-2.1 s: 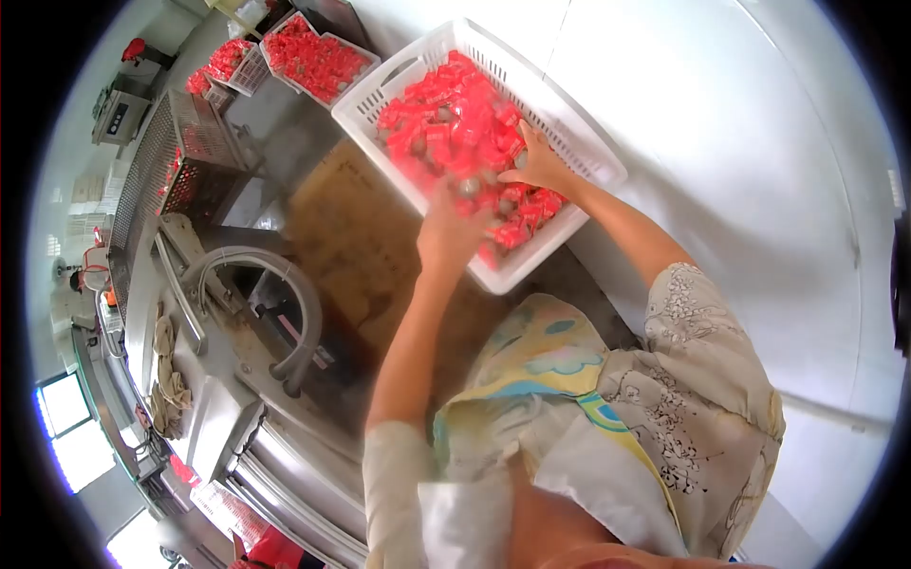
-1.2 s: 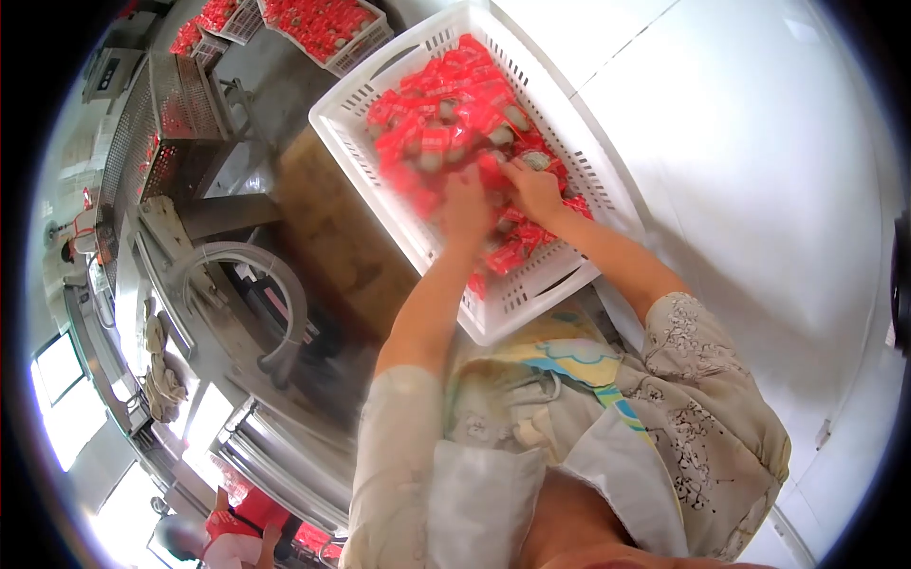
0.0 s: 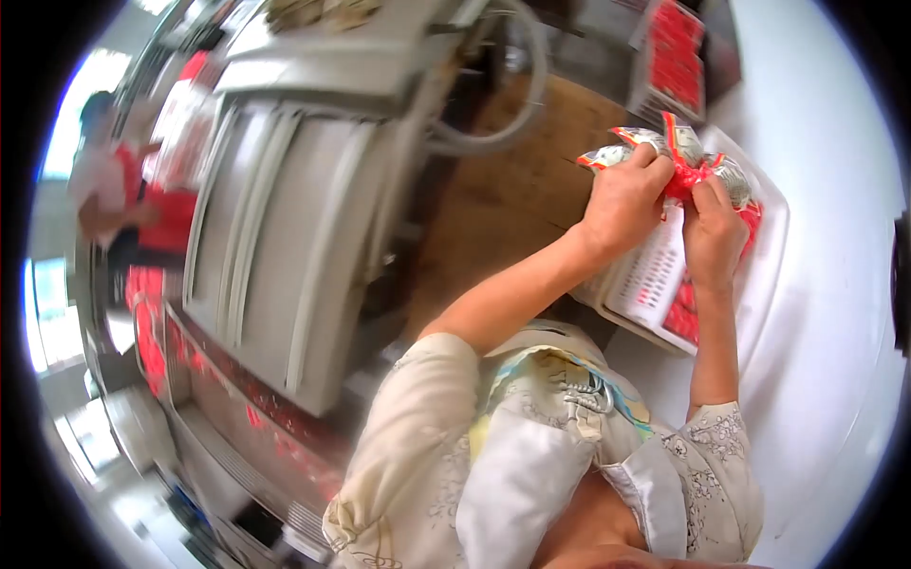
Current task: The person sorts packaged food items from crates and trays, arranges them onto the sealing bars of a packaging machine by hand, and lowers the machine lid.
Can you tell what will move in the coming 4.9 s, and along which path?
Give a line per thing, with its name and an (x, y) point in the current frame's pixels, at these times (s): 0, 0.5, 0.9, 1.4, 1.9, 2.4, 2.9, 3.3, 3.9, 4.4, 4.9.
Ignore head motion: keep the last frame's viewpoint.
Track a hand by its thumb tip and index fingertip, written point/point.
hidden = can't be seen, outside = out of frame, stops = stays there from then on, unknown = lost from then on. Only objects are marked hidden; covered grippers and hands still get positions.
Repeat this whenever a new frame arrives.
bunch of red egg packets: (675, 161) (265, 202) (275, 199) (278, 188) (278, 186) (278, 186) (278, 186) (278, 186) (278, 186) (278, 186) hidden
red egg packet: hidden hidden hidden (259, 226) (251, 259) (249, 315) (255, 328) (261, 323) (248, 327) (240, 326) (241, 328)
red egg packet: hidden hidden hidden hidden hidden hidden hidden hidden hidden (230, 241) (254, 208)
left hand: (657, 190)/(662, 181) (256, 223)/(249, 210) (269, 217)/(253, 211) (246, 231)/(243, 233) (236, 268)/(240, 268) (235, 330)/(240, 325) (237, 347)/(247, 342) (253, 339)/(258, 338) (236, 341)/(246, 340) (232, 342)/(238, 348) (254, 214)/(256, 213)
right hand: (693, 194)/(690, 191) (257, 204)/(254, 205) (267, 206)/(250, 183) (275, 147)/(284, 128) (234, 257)/(220, 249) (239, 310)/(246, 311) (242, 318)/(253, 315) (240, 312)/(252, 310) (224, 311)/(225, 305) (216, 308)/(218, 301) (269, 298)/(265, 292)

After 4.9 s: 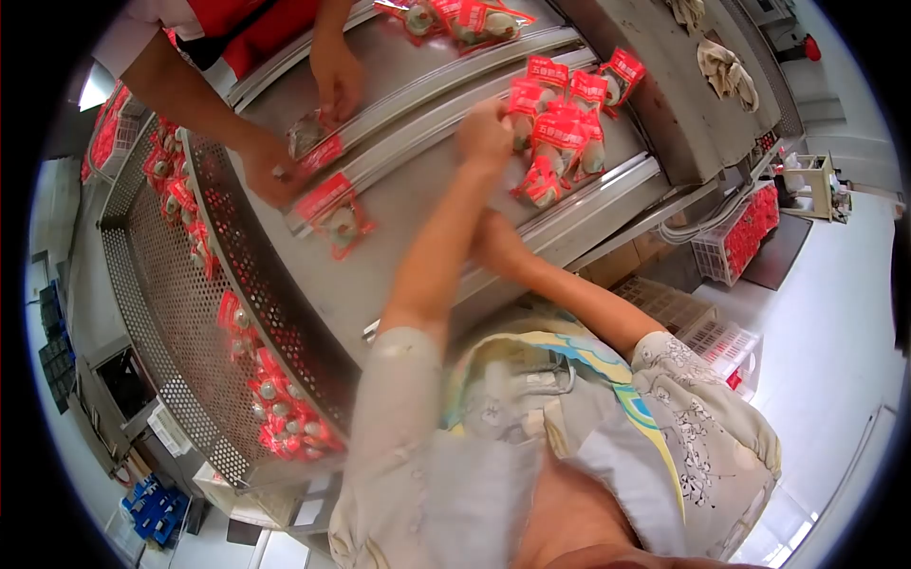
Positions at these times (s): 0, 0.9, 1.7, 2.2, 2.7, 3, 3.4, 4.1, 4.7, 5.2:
red egg packet: (521, 114) (420, 199) (385, 175) stops
red egg packet: (541, 184) (541, 184) (541, 184) (535, 190) (482, 227) (452, 261) (428, 279) (384, 277) (388, 280) (386, 290)
left hand: (509, 116)/(506, 114) (390, 212)/(399, 212) (419, 198)/(400, 166) (472, 226)/(453, 206) (469, 225)/(482, 240) (429, 259)/(445, 265) (408, 289)/(420, 285) (376, 309)/(368, 301) (373, 310)/(368, 302) (412, 333)/(406, 315)
right hand: (459, 230)/(454, 218) (416, 171)/(430, 180) (389, 139)/(396, 133) (523, 175)/(541, 159) (485, 248)/(487, 231) (471, 249)/(476, 270) (436, 280)/(446, 291) (413, 277)/(421, 272) (414, 291)/(421, 281) (475, 193)/(477, 168)

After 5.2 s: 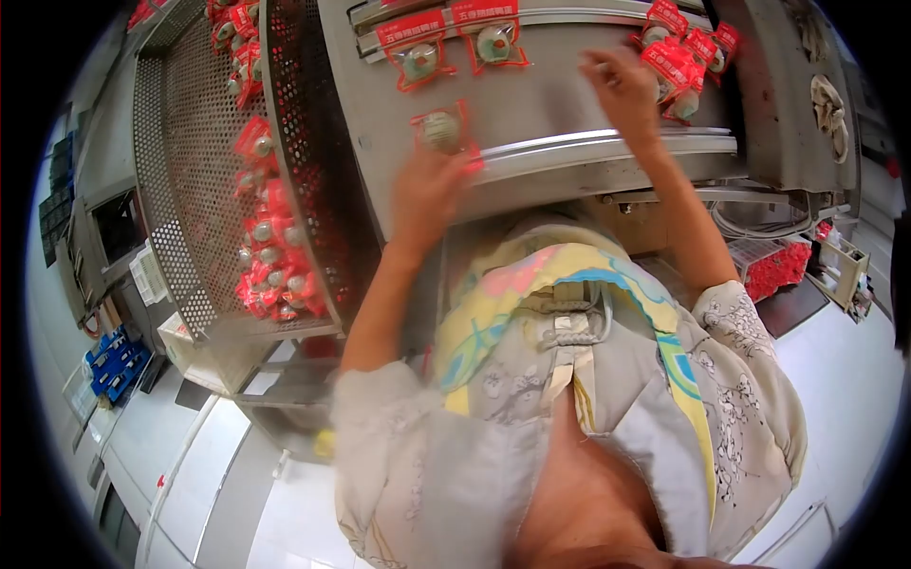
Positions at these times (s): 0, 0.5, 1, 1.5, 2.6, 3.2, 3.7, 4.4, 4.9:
red egg packet: (652, 82) (653, 85) (656, 82) (630, 133) (507, 111) (509, 115) (509, 124) (518, 129) (535, 125)
left hand: (459, 185)/(462, 161) (520, 163)/(518, 139) (647, 67)/(636, 53) (616, 123)/(619, 113) (488, 138)/(476, 112) (487, 145)/(478, 106) (481, 139)/(471, 114) (526, 166)/(538, 149) (581, 171)/(582, 156)
right hand: (580, 71)/(587, 54) (657, 67)/(671, 60) (674, 74)/(687, 57) (655, 125)/(644, 143) (530, 124)/(544, 121) (537, 135)/(540, 122) (540, 131)/(550, 127) (539, 129)/(542, 126) (692, 81)/(701, 82)

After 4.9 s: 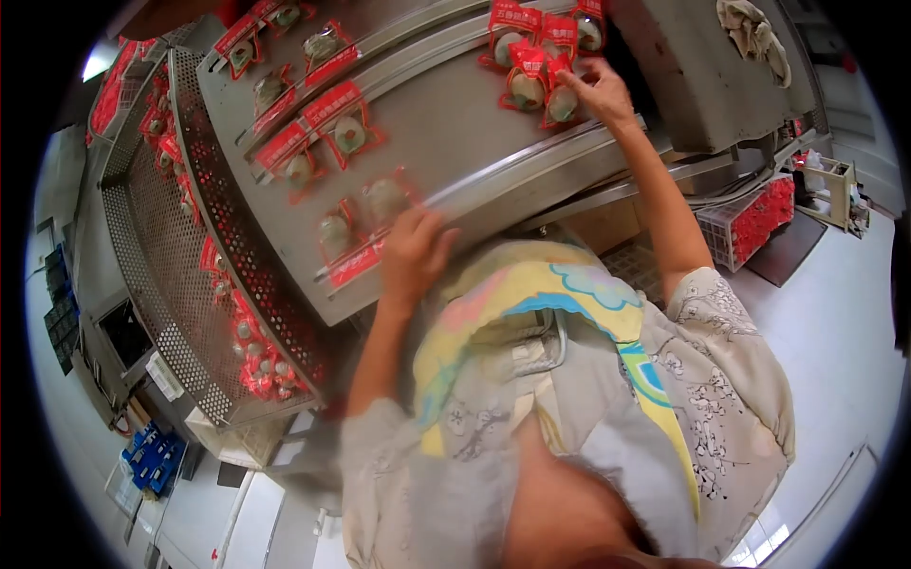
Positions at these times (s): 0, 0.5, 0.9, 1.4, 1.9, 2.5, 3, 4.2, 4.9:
red egg packet: (562, 95) (521, 135) (484, 162) (459, 148) (445, 149) (454, 168) stops
red egg packet: (527, 80) (527, 80) (527, 80) (527, 80) (527, 80) (527, 80) (526, 84) (507, 121) (513, 141)
left hand: (449, 231)/(444, 217) (492, 127)/(516, 143) (473, 152)/(487, 162) (451, 154)/(462, 154) (439, 187)/(412, 162) (434, 190)/(408, 161) (494, 200)/(491, 187) (505, 142)/(481, 125) (489, 156)/(473, 140)
right hand: (560, 75)/(578, 68) (535, 142)/(540, 136) (502, 138)/(511, 168) (479, 154)/(488, 159) (478, 164)/(490, 156) (485, 159)/(493, 152) (530, 80)/(543, 67) (547, 115)/(547, 113) (547, 135)/(549, 130)

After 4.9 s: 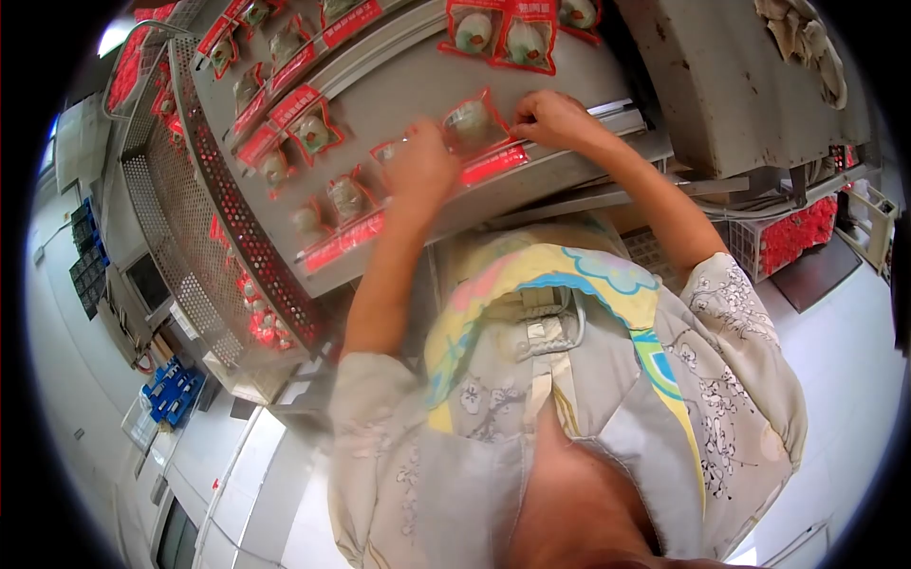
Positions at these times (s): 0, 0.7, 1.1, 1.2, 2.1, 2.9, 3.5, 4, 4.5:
red egg packet: (473, 26) (473, 18) (443, 28) (429, 45) (393, 88) (352, 84) stops
red egg packet: (527, 34) (527, 34) (527, 34) (527, 34) (527, 34) (527, 34) (516, 34) (433, 45) (448, 61)
left hand: (446, 155)/(431, 137) (447, 18)/(431, 4) (401, 35)/(408, 36) (385, 47)/(390, 46) (350, 100)/(364, 99) (376, 110)/(363, 87) (485, 38)/(464, 19) (411, 47)/(427, 51) (409, 71)/(422, 71)
right hand: (513, 132)/(521, 125) (507, 89)/(518, 85) (470, 41)/(473, 31) (442, 45)/(442, 38) (379, 60)/(402, 72) (365, 42)/(372, 26) (528, 31)/(527, 31) (456, 28)/(459, 38) (457, 40)/(471, 43)

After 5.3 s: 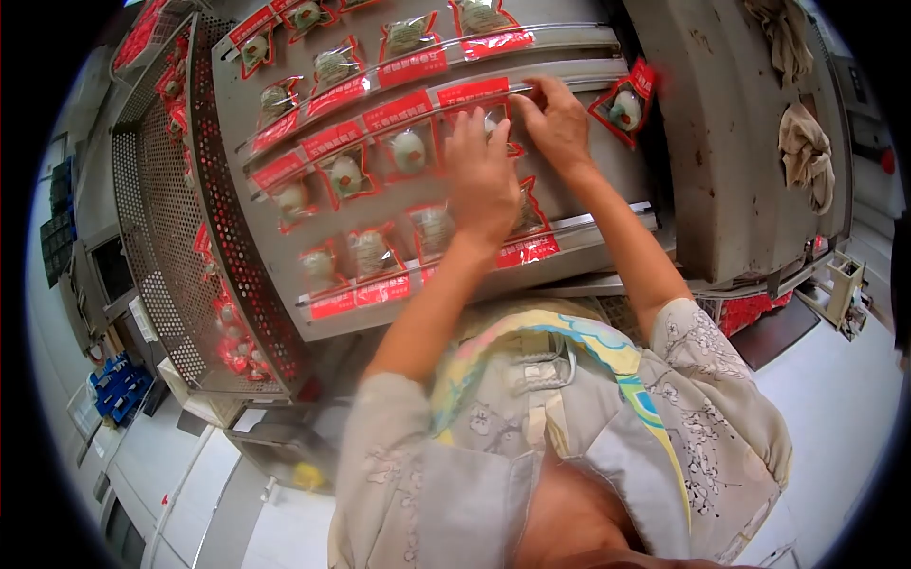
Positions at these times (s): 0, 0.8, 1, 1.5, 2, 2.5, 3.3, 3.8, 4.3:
red egg packet: (628, 104) (627, 100) (631, 99) (581, 127) (573, 125) (569, 117) (562, 108) (618, 172) hidden
left hand: (505, 159)/(505, 123) (586, 91)/(591, 68) (621, 94)/(616, 71) (577, 116)/(571, 121) (544, 117)/(555, 123) (538, 108)/(545, 111) (580, 225)/(581, 183) (565, 306)/(590, 294) (531, 280)/(567, 256)
right hand: (518, 95)/(524, 87) (617, 127)/(638, 108) (627, 128)/(639, 115) (595, 122)/(593, 122) (585, 97)/(593, 106) (587, 90)/(589, 99) (591, 78)/(604, 71) (596, 346)/(598, 338) (686, 422)/(689, 420)

